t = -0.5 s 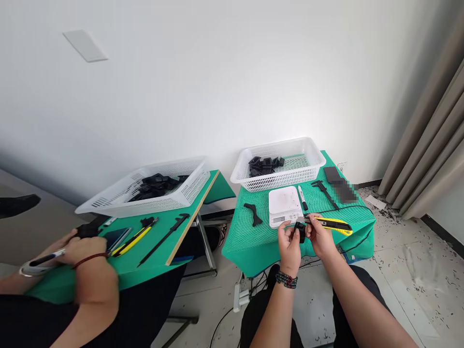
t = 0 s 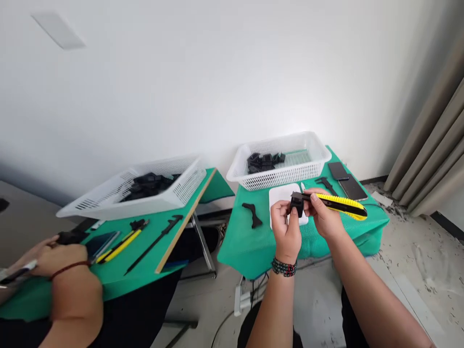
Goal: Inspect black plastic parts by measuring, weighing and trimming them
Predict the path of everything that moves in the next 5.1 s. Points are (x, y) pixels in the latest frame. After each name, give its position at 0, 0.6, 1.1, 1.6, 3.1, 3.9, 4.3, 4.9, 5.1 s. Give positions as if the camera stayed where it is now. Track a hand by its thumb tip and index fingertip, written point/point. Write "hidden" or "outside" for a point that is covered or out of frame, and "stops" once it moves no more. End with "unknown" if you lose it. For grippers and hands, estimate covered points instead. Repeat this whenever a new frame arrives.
black hollow plastic part: (297, 203) (304, 206) (309, 207) (299, 206) (302, 199) (301, 201) (301, 200) (287, 205) (286, 207)
yellow and black utility knife: (338, 203) (336, 200) (339, 199) (336, 195) (332, 199) (333, 197) (333, 194) (335, 186) (335, 186)
left hand: (295, 200)/(290, 198) (305, 208)/(295, 207) (308, 210)/(299, 207) (290, 201)/(286, 209) (304, 202)/(295, 194) (301, 199)/(301, 198) (301, 200)/(300, 198) (283, 199)/(276, 199) (283, 199)/(275, 199)
right hand: (312, 186)/(307, 186) (316, 188)/(312, 189) (319, 185)/(314, 190) (313, 185)/(313, 187) (309, 187)/(309, 189) (310, 185)/(307, 187) (313, 182)/(310, 184) (317, 190)/(317, 192) (321, 189)/(326, 196)

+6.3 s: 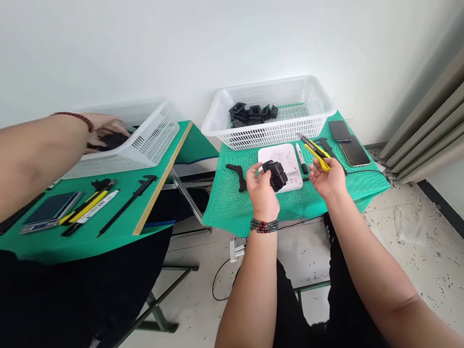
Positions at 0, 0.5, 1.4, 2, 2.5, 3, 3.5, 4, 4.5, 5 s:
black hollow plastic part: (276, 175) (264, 173) (252, 175) (260, 181) (267, 171) (278, 173) (262, 172) (271, 166) (285, 170) (279, 172)
yellow and black utility knife: (316, 153) (296, 158) (290, 167) (292, 182) (297, 162) (298, 169) (298, 164) (292, 171) (307, 162) (303, 158)
left hand: (270, 169)/(260, 166) (258, 167)/(248, 165) (249, 170)/(250, 163) (259, 173)/(263, 161) (267, 166)/(248, 153) (278, 173)/(261, 152) (255, 164)/(248, 155) (283, 175)/(253, 149) (293, 184)/(272, 150) (276, 169)/(259, 149)
right hand: (324, 159)/(321, 158) (294, 165)/(292, 167) (293, 174)/(298, 179) (299, 184)/(306, 188) (299, 167)/(306, 176) (299, 166)/(311, 179) (297, 165)/(310, 178) (294, 172)/(311, 181) (307, 165)/(323, 175) (303, 159)/(314, 175)

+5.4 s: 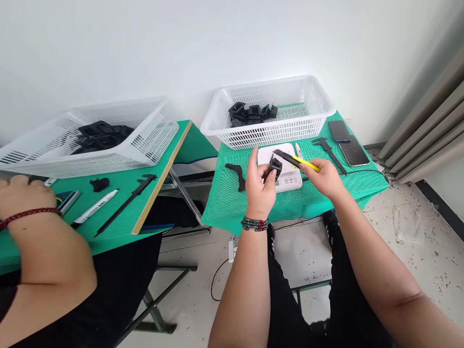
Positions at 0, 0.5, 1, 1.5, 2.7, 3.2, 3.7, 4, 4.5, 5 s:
black hollow plastic part: (274, 169) (277, 170) (273, 170) (271, 164) (284, 163) stops
yellow and black utility knife: (299, 161) (305, 160) (303, 160) (301, 160) (300, 166) (309, 153) (309, 153) (309, 154) (309, 152) (303, 161)
left hand: (277, 170)/(255, 147) (279, 171)/(259, 148) (268, 170)/(251, 148) (274, 174)/(253, 149) (294, 174)/(270, 149) (295, 173)/(271, 151) (295, 174)/(272, 153) (295, 173)/(273, 152) stops
right hand: (295, 167)/(311, 178) (304, 162)/(317, 176) (303, 162)/(314, 175) (304, 163)/(313, 177) (301, 165)/(316, 176) (310, 154)/(323, 170) unknown

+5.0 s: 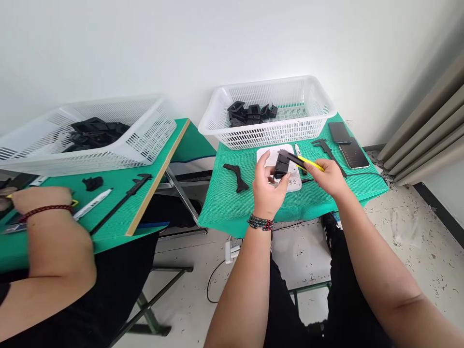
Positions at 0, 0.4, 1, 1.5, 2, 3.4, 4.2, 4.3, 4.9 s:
yellow and black utility knife: (303, 162) (300, 169) (303, 167) (299, 169) (298, 169) (297, 169) (301, 163) (300, 163) (295, 155)
left hand: (292, 173)/(269, 152) (292, 173)/(270, 153) (291, 176)/(271, 154) (288, 173)/(268, 153) (289, 174)/(269, 153) (289, 174)/(272, 154) (289, 172)/(273, 152) (289, 172)/(272, 152) (289, 164)/(267, 147)
right hand: (302, 164)/(318, 176) (301, 170)/(316, 181) (302, 167)/(319, 178) (300, 170)/(312, 182) (301, 171)/(313, 182) (299, 170)/(312, 182) (300, 164)/(316, 176) (300, 164)/(315, 176) (295, 155)/(309, 169)

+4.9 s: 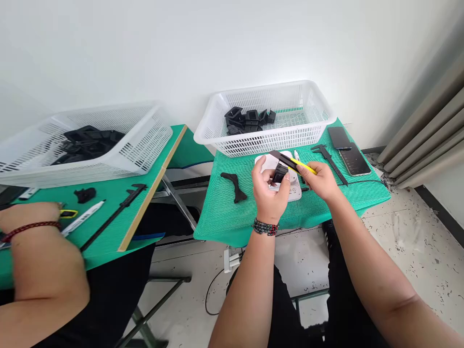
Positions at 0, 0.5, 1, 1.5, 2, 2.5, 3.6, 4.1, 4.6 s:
black hollow plastic part: (280, 174) (279, 164) (281, 155) (278, 156) (273, 149) (263, 166) (275, 199) (272, 190) (260, 177)
yellow and black utility knife: (295, 164) (285, 148) (292, 136) (292, 150) (312, 144) (293, 158) (305, 159) (312, 165) (312, 165)
left hand: (289, 174)/(267, 157) (288, 164)/(262, 150) (288, 163)/(271, 150) (281, 156)/(275, 149) (268, 152)/(262, 148) (255, 159)/(255, 155) (272, 181)/(277, 189) (269, 172)/(273, 178) (252, 165)/(256, 166)
right hand: (295, 165)/(310, 179) (287, 151)/(296, 169) (287, 149)/(292, 157) (279, 149)/(289, 158) (301, 147)/(309, 156) (294, 169)/(295, 171) (308, 166)/(309, 164) (321, 161)/(322, 160) (322, 166)/(326, 157)

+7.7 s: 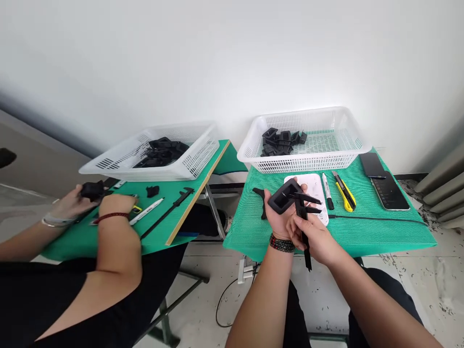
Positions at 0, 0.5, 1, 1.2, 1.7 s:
black hollow plastic part: (283, 196) (280, 203) (298, 209) (300, 209) (311, 213)
black caliper: (302, 220) (310, 225) (317, 228) (317, 226) (326, 224)
left hand: (266, 186)/(297, 180) (264, 199)/(288, 192) (275, 201)/(307, 197) (277, 202)/(309, 198) (291, 209)/(313, 197)

